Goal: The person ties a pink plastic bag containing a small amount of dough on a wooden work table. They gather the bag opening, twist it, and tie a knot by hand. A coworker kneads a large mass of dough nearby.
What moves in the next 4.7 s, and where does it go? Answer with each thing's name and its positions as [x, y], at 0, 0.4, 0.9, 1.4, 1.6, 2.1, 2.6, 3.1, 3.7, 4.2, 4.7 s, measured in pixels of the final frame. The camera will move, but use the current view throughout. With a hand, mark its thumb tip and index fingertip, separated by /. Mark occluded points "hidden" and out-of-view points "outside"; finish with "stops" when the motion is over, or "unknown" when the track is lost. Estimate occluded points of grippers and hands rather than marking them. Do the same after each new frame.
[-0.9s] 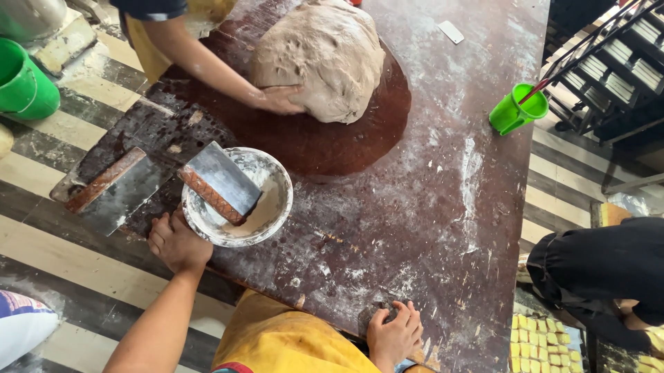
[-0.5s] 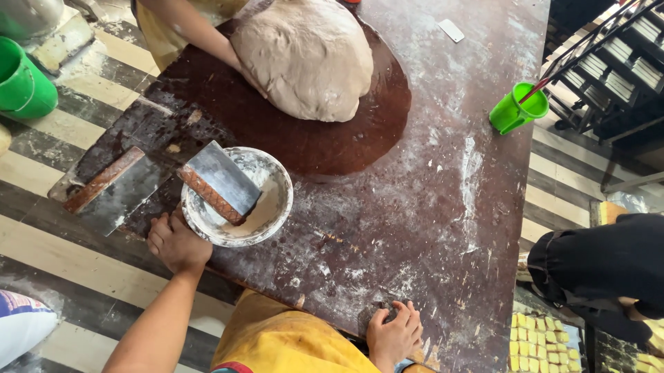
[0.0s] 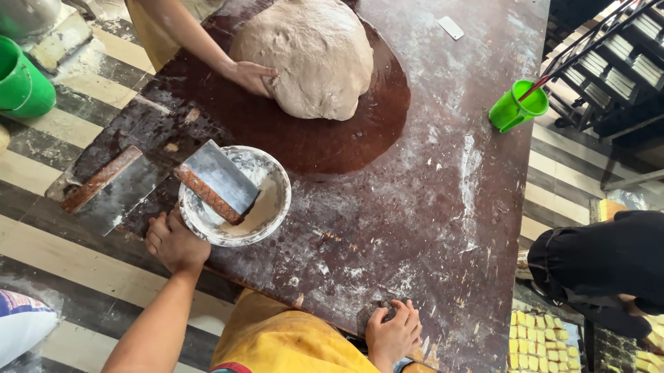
left hand: [204, 223]/[175, 207] [203, 224]/[175, 209] [206, 223]/[176, 206] [236, 283]/[226, 286] [308, 268]/[307, 260] [382, 152]/[365, 123] [406, 106]/[393, 78] [401, 151]/[428, 163] [412, 287]/[401, 299] outside outside
right hand: [386, 311]/[396, 304] [386, 311]/[396, 304] [387, 311]/[397, 303] [403, 261]/[432, 258] [409, 237]/[439, 240] [408, 225]/[437, 229] [408, 228]/[439, 230] [404, 222]/[434, 228] [401, 296]/[384, 281] outside outside

